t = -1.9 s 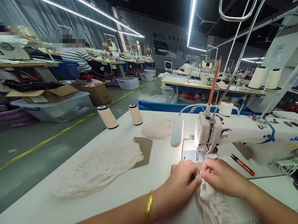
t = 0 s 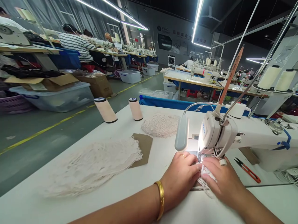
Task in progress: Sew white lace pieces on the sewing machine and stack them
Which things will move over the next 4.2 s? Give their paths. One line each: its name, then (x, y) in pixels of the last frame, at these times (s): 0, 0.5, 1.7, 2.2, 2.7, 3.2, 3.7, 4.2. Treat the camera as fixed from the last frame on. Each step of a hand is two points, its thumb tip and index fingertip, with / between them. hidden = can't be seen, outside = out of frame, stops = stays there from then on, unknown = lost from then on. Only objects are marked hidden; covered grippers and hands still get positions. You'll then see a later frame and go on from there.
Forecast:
white lace piece: (206, 179) (208, 169) (204, 163) (204, 162) (201, 159) (198, 154) (195, 165) (196, 166)
left hand: (197, 169)/(201, 173) (198, 170)/(198, 171) (197, 175)/(201, 179) (197, 166)/(200, 171) (193, 159)/(198, 156) (194, 175)/(187, 177) (195, 164)/(191, 175) (195, 166)/(193, 174)
right hand: (205, 175)/(200, 168) (209, 166)/(207, 171) (207, 176)/(200, 175) (207, 171)/(200, 167) (208, 168)/(201, 160) (210, 171)/(201, 167) (208, 172)/(200, 172) (210, 172)/(202, 173)

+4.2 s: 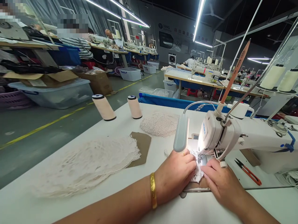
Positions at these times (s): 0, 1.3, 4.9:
white lace piece: (196, 167) (193, 159) hidden
left hand: (194, 167)/(193, 175) (195, 175)/(198, 181) (134, 149)/(122, 155)

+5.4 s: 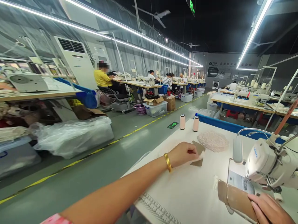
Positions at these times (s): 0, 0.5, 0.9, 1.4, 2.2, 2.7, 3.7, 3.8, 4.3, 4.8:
white lace piece: (201, 183) outside outside outside outside outside (246, 215) (246, 215) (247, 206) (248, 189)

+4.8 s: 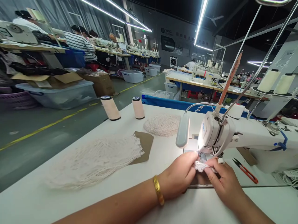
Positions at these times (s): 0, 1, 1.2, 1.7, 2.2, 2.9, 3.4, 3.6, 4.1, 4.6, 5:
white lace piece: (200, 166) (200, 166) (203, 167) (200, 167) (201, 163) (199, 162) (196, 157) (196, 156) (196, 155) (194, 151) (196, 147)
right hand: (207, 168)/(204, 171) (208, 164)/(206, 170) (206, 171)/(207, 180) (203, 180)/(209, 190) (200, 179)/(201, 172) (207, 181)/(200, 186) (212, 175)/(201, 175) (213, 174)/(202, 175) (213, 174)/(202, 173) (212, 171)/(201, 163) (212, 168)/(201, 159)

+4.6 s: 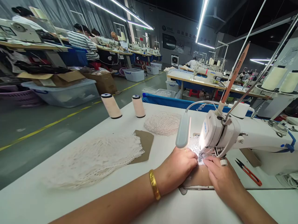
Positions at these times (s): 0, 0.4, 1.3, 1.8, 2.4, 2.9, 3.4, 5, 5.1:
white lace piece: (196, 151) (197, 147) (203, 184) (202, 177) (200, 164) (198, 156) (196, 148) (176, 191) (181, 194)
left hand: (196, 162)/(198, 168) (196, 161)/(196, 163) (196, 176)/(194, 185) (196, 169)/(197, 175) (195, 180)/(196, 191) (195, 169)/(197, 176) (196, 160)/(197, 166) unknown
right hand: (214, 171)/(202, 163) (214, 168)/(203, 159) (217, 176)/(209, 182) (219, 170)/(208, 169) (211, 182)/(202, 185) (215, 175)/(201, 171) (214, 170)/(200, 158) (194, 194)/(189, 208) (201, 191)/(194, 202)

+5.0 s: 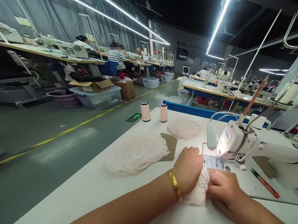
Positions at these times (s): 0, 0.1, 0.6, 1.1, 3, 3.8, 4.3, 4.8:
white lace piece: (198, 187) (202, 191) (206, 188) (209, 188) (212, 190) (212, 189) (212, 188) (210, 185)
right hand: (215, 192)/(211, 203) (220, 190)/(215, 199) (216, 188)/(214, 192) (221, 178)/(222, 181) (220, 174)/(220, 180) (221, 171)/(221, 178) (222, 169)/(221, 177) (219, 169)/(221, 175)

